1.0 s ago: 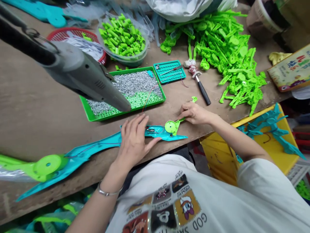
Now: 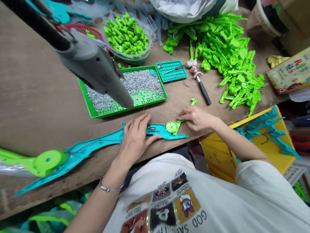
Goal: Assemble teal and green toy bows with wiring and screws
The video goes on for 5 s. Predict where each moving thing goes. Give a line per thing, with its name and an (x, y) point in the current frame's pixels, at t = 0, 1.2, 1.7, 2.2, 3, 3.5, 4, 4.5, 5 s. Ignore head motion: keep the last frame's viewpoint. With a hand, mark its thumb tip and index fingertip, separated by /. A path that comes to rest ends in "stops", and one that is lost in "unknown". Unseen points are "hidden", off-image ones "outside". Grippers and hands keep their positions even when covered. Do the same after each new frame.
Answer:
green bow limb piece with round hub: (181, 121) (178, 121) (182, 119) (185, 117) stops
thin wire with LED: (146, 105) (146, 105) (146, 105) (190, 92) (186, 98) (211, 132) (196, 124) (182, 122) (181, 121)
left hand: (160, 136)/(151, 116) (148, 132)/(143, 116) (172, 126)/(178, 122) (172, 129)/(178, 124) (179, 121)/(175, 101) (183, 147)/(189, 135) (198, 137)/(192, 122) (178, 126)/(172, 138) (167, 123)/(173, 120)
right hand: (188, 123)/(177, 121) (160, 90)/(152, 93) (201, 109)/(196, 104) (198, 101)/(191, 97) (201, 98)/(195, 95) (223, 127)/(220, 132) (198, 123)/(194, 122) (192, 117)/(188, 116) (187, 120)/(186, 115)

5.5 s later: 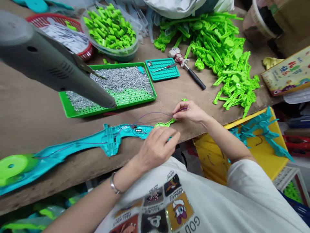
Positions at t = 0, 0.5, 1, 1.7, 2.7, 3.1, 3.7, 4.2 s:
green bow limb piece with round hub: (170, 122) (160, 124) (156, 127) (155, 128) (158, 126) (162, 123) (163, 122) (164, 121)
teal toy bow body: (91, 141) (71, 139) (64, 137) (65, 137) (63, 138) (65, 137) stops
thin wire with LED: (153, 113) (147, 115) (143, 118) (145, 122) (148, 122) (116, 144) (114, 149) (113, 149)
left hand: (172, 139)/(179, 130) (162, 144)/(160, 135) (160, 141)/(159, 130) (159, 138)/(162, 127) (159, 140)/(167, 132) (159, 128)/(161, 125) (159, 134)/(162, 123) (158, 134)/(163, 123)
right hand: (172, 118)/(174, 114) (166, 121)/(168, 119) (161, 122)/(160, 120) (162, 122)/(158, 122) (165, 122)/(164, 125) (169, 125)/(165, 126) (167, 118)/(167, 119) (171, 118)/(169, 121)

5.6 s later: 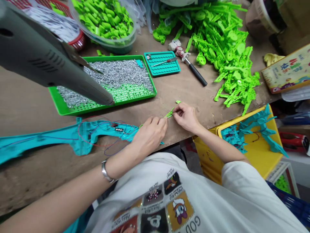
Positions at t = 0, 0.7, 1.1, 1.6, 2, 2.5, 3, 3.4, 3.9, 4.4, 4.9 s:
right hand: (175, 113)/(174, 113) (176, 111)/(173, 109) (176, 111)/(174, 109) (176, 111)/(173, 110) (177, 112)/(174, 109) (174, 114)/(175, 113) (176, 111)/(172, 112) (175, 111)/(171, 112) (176, 111)/(172, 107) (176, 111)/(174, 105) (176, 116)/(170, 110)

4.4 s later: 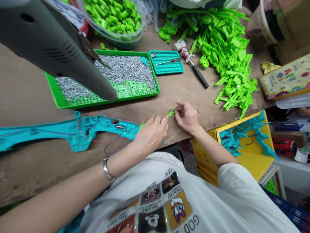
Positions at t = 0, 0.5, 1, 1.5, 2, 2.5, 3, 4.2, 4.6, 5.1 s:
green bow limb piece with round hub: (170, 114) (171, 114) (172, 113) (169, 116) (159, 125) (163, 122) (157, 124) (156, 125) (156, 126) (154, 129)
teal toy bow body: (60, 129) (60, 129) (58, 130) (56, 134) (55, 133) (56, 133) stops
thin wire with LED: (110, 142) (110, 143) (109, 143) (111, 146) (157, 124) (119, 144) (115, 145) (155, 124) (155, 124) (153, 125)
left hand: (162, 128)/(166, 122) (163, 128)/(166, 122) (163, 128)/(166, 122) (160, 131)/(165, 114) (153, 134)/(149, 124) (159, 128)/(157, 129) (154, 134)/(155, 132) (151, 128)/(149, 129) (150, 125)/(148, 127) (149, 128)/(147, 131)
right hand: (177, 111)/(176, 105) (177, 116)/(172, 109) (182, 114)/(180, 104) (179, 115)/(174, 108) (166, 125)/(160, 122) (165, 122)/(160, 121) (165, 125)/(158, 124) (161, 121)/(161, 123) (161, 121)/(161, 123) (162, 122)/(153, 128)

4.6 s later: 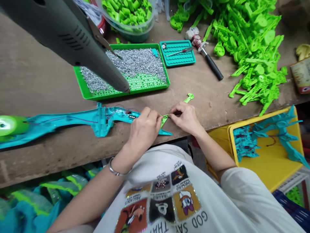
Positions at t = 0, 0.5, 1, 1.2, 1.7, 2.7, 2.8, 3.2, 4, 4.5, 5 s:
green bow limb piece with round hub: (165, 118) (164, 121) (160, 121) (154, 122) (155, 122) (171, 108) stops
thin wire with LED: (165, 116) (162, 117) (158, 116) (152, 118) (154, 117) (154, 117) (154, 117) (154, 117) (156, 118) (156, 118) (154, 116)
left hand: (159, 117)/(158, 119) (158, 119)/(157, 123) (152, 126)/(159, 119) (148, 124)/(151, 124) (149, 119)/(148, 121) (149, 115)/(147, 118) (150, 115)/(149, 116) (150, 118)/(149, 118) (153, 119)/(151, 121) (151, 123)/(156, 125) (152, 127)/(157, 116)
right hand: (170, 114)/(170, 116) (171, 115)/(163, 120) (169, 115)/(160, 119) (168, 117)/(158, 120) (173, 117)/(163, 119) (163, 121)/(159, 122) (163, 121)/(159, 122) (162, 120)/(158, 121) (167, 121)/(160, 121) (168, 120)/(159, 118) (166, 118)/(161, 121)

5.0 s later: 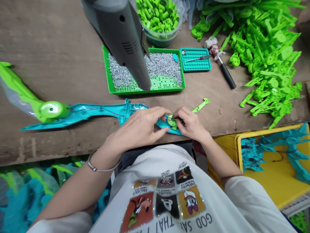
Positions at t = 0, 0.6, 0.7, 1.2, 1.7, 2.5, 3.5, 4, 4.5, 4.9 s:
green bow limb piece with round hub: (195, 111) (194, 110) (195, 111) (195, 111) (194, 110) (193, 111) (179, 117) stops
teal toy bow body: (111, 111) (110, 111) (110, 111) (111, 110) (111, 110) (110, 111) (112, 110) (99, 112) (92, 112) (94, 114)
thin wire with LED: (168, 116) (171, 114) (171, 115) (164, 114) (163, 114) (164, 115) (155, 119) stops
left hand: (167, 125)/(172, 116) (167, 119)/(172, 109) (166, 116)/(171, 111) (159, 114)/(159, 115) (158, 114)/(158, 117) (157, 114)/(158, 115) (160, 110)/(156, 115) (149, 113)/(148, 118) (146, 114)/(145, 118) (149, 114)/(146, 117)
right hand: (178, 119)/(174, 121) (178, 118)/(173, 119) (178, 117)/(173, 118) (177, 118)/(169, 120) (175, 119)/(164, 117) (173, 120)/(162, 119) (222, 72)/(216, 68) (210, 44)/(205, 40) unknown

